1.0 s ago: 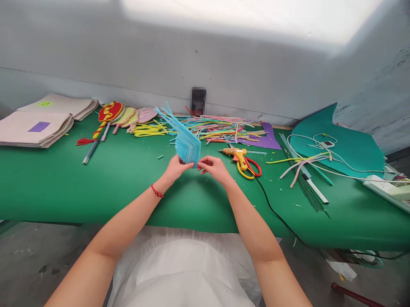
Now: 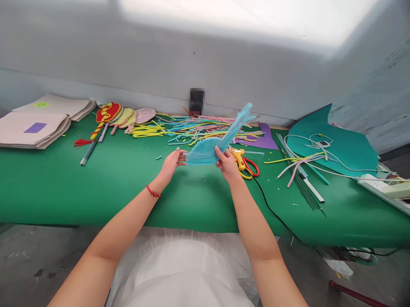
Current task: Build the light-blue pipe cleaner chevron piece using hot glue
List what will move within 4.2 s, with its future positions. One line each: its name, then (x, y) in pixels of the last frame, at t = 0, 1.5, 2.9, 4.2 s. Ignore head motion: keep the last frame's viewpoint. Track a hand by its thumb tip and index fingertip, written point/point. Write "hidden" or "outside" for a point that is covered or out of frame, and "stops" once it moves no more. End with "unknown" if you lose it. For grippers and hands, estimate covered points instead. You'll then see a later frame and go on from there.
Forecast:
light-blue pipe cleaner chevron piece: (206, 151) (194, 154) (181, 151) (192, 165)
yellow hot glue gun: (238, 156) (238, 156) (251, 148) (257, 156)
left hand: (183, 149)/(188, 154) (181, 149)/(185, 151) (175, 149)/(173, 143) (200, 175)/(202, 164)
right hand: (215, 149)/(216, 153) (206, 151)/(208, 159) (253, 154)/(253, 158) (229, 152)/(229, 147)

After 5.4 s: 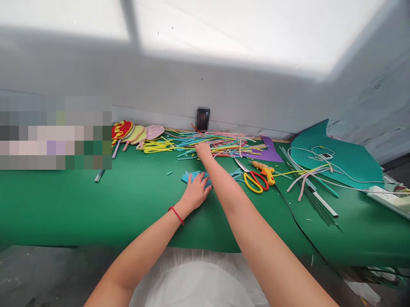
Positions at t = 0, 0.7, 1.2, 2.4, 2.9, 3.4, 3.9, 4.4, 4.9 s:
single light-blue pipe cleaner: hidden (176, 152) (212, 173) (223, 161) (208, 175) (206, 193) stops
left hand: (211, 186)/(211, 178) (206, 181)/(209, 177) (208, 175)/(211, 176) (186, 177)/(190, 171) (181, 174)/(187, 170) (181, 174)/(185, 170) (186, 177)/(187, 178) (209, 184)/(211, 175) (204, 184)/(206, 174)
right hand: (199, 149)/(196, 148) (187, 147)/(180, 147) (219, 174)/(217, 177) (232, 170)/(230, 174) (217, 179)/(217, 181) (208, 194)/(211, 198) stops

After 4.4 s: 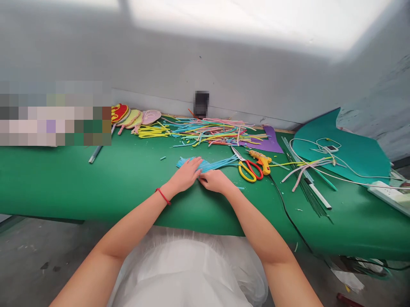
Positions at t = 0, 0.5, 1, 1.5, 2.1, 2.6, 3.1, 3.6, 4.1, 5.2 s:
left hand: (200, 170)/(203, 161) (196, 170)/(199, 161) (197, 170)/(199, 161) (198, 171)/(198, 162) (157, 142)/(168, 138) (200, 171)/(206, 162) (198, 171)/(201, 162) (196, 169)/(200, 161) (194, 169)/(199, 161) unknown

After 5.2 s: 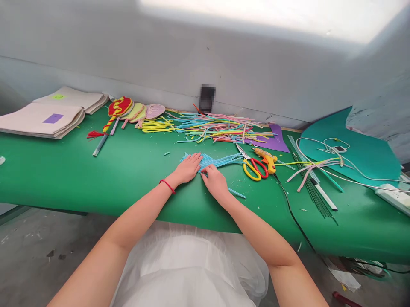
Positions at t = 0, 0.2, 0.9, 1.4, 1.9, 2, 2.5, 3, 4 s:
yellow hot glue gun: (267, 158) (267, 158) (267, 158) (267, 158) (267, 158) (267, 158) (267, 158) (268, 158) (273, 125)
right hand: (203, 174)/(202, 174) (203, 174)/(201, 174) (204, 170)/(201, 174) (214, 170)/(210, 172) (216, 168)/(213, 169) (216, 167)/(213, 168) (219, 165)/(216, 166) (267, 161)/(274, 161) (274, 142)/(275, 136)

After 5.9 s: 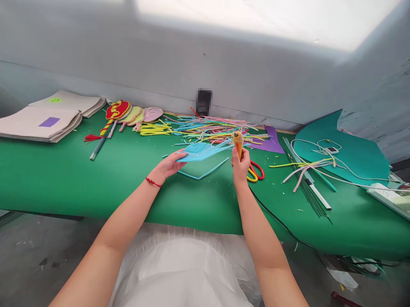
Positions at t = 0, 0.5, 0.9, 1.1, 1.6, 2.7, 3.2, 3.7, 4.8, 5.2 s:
light-blue pipe cleaner chevron piece: (200, 152) (191, 145) stops
yellow hot glue gun: (238, 142) (221, 147) (211, 150) (208, 151) (207, 152) (212, 150) (214, 149) (218, 147) (224, 145) (226, 144)
right hand: (234, 149)/(235, 149) (218, 156)/(227, 148) (211, 160)/(218, 150) (210, 160)/(216, 150) (210, 161)/(215, 151) (214, 159)/(218, 149) (216, 158)/(220, 149) (219, 157)/(223, 149) (222, 155)/(228, 146) (225, 154)/(230, 147)

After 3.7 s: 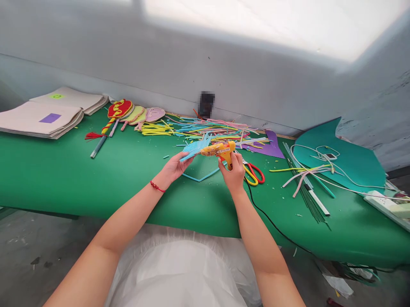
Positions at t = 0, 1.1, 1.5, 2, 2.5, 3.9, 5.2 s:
yellow hot glue gun: (222, 150) (227, 149) (229, 147) (232, 147) (232, 146) (234, 146) (237, 145)
right hand: (221, 159)/(226, 152) (225, 158)/(230, 149) (227, 157)/(233, 150) (229, 157)/(234, 150) (230, 156)/(235, 149) (230, 157)/(236, 149) (233, 156)/(238, 149)

